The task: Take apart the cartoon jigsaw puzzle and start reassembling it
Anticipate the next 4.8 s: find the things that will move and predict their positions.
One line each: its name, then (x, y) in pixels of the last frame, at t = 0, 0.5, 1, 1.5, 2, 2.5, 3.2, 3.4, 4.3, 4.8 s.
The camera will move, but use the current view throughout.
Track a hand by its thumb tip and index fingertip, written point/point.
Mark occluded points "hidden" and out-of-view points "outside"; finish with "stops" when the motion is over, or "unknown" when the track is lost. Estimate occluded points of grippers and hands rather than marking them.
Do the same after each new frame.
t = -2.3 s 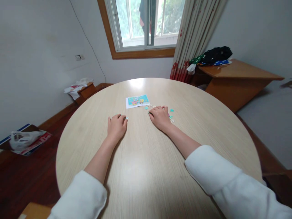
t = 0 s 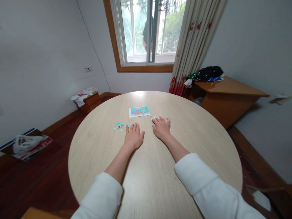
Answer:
left hand: (143, 131)/(139, 124) (133, 128)/(128, 122) (128, 124)/(123, 119) (142, 132)/(141, 125) (143, 133)/(146, 129) (141, 132)/(144, 130) (142, 134)/(146, 127) (141, 134)/(144, 129) (139, 133)/(143, 129) (139, 132)/(143, 129)
right hand: (155, 124)/(152, 121) (155, 122)/(154, 122) (156, 122)/(152, 120) (149, 124)/(146, 125) (153, 124)/(150, 123) (151, 127)/(148, 127) (146, 130)/(144, 128) (148, 128)/(147, 127) (148, 127)/(148, 127) (148, 125)/(149, 127)

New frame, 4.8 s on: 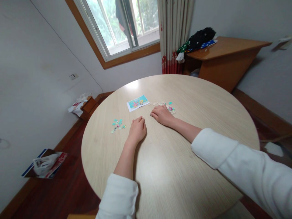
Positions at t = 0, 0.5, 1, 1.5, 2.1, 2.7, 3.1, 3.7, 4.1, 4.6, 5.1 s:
left hand: (144, 124)/(146, 120) (143, 123)/(145, 120) (143, 123)/(145, 120) (145, 124)/(149, 121) (139, 123)/(142, 119) (136, 120)/(140, 120) (134, 121)/(137, 121) stops
right hand: (150, 114)/(152, 115) (152, 112)/(153, 114) (154, 113)/(152, 117) (153, 116)/(148, 118) (153, 115)/(149, 117) (154, 114)/(150, 116) (158, 110)/(154, 105) (155, 111)/(152, 111) (154, 111)/(151, 113) (153, 113)/(150, 115) unknown

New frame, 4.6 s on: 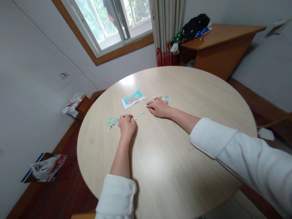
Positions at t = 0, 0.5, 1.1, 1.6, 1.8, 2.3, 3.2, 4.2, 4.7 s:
left hand: (131, 119)/(133, 117) (131, 119)/(132, 117) (131, 119)/(133, 117) (131, 119)/(133, 117) (131, 119)/(133, 117) (136, 117)/(139, 114) unknown

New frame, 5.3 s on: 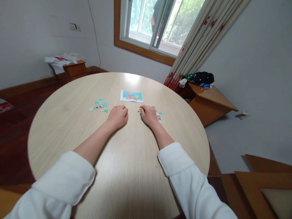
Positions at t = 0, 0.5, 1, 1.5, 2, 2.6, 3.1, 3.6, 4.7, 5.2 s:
left hand: (126, 113)/(126, 115) (127, 114)/(128, 115) (135, 122)/(136, 113) (132, 116)/(132, 114) (125, 113)/(126, 115) (128, 114)/(130, 114) (132, 118)/(136, 117) (127, 114)/(129, 114) (134, 121)/(137, 116) (131, 116)/(133, 116)
right hand: (141, 109)/(139, 110) (140, 113)/(134, 113) (153, 112)/(148, 111) (146, 114)/(146, 114) (147, 110)/(146, 113) (138, 116)/(138, 119) (148, 114)/(144, 115) (146, 115)/(141, 114) (148, 112)/(143, 108) (149, 112)/(146, 110)

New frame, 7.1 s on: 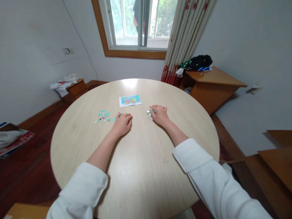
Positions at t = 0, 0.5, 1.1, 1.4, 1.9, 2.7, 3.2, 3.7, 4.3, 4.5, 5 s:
left hand: (131, 120)/(134, 119) (128, 120)/(132, 119) (126, 119)/(129, 121) (131, 123)/(136, 122) (133, 123)/(136, 124) (131, 123)/(135, 125) (131, 125)/(135, 126) (136, 128)/(141, 124) (135, 126)/(139, 125) (135, 126)/(139, 125) (135, 125)/(138, 123)
right hand: (151, 111)/(148, 109) (148, 114)/(146, 115) (134, 123)/(134, 124) (148, 114)/(146, 114) (149, 114)/(148, 116) (139, 119)/(140, 120) (146, 114)/(144, 115) (148, 115)/(147, 114) (144, 115)/(144, 117) (144, 116)/(143, 118) (154, 111)/(151, 112)

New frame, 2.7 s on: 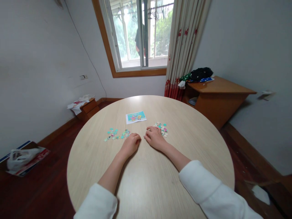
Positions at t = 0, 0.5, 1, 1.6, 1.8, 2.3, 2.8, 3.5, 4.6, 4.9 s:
left hand: (137, 140)/(142, 141) (137, 141)/(142, 142) (143, 145)/(147, 141) (141, 143)/(146, 141) (141, 142)/(145, 141) (141, 142)/(144, 139) (145, 142)/(144, 135) (134, 136)/(132, 130) (124, 134)/(125, 135) (141, 140)/(143, 139)
right hand: (145, 136)/(146, 137) (151, 130)/(149, 131) (153, 131)/(152, 130) (150, 131)/(150, 133) (149, 132)/(149, 134) (159, 127)/(156, 127) (156, 132)/(155, 131) stops

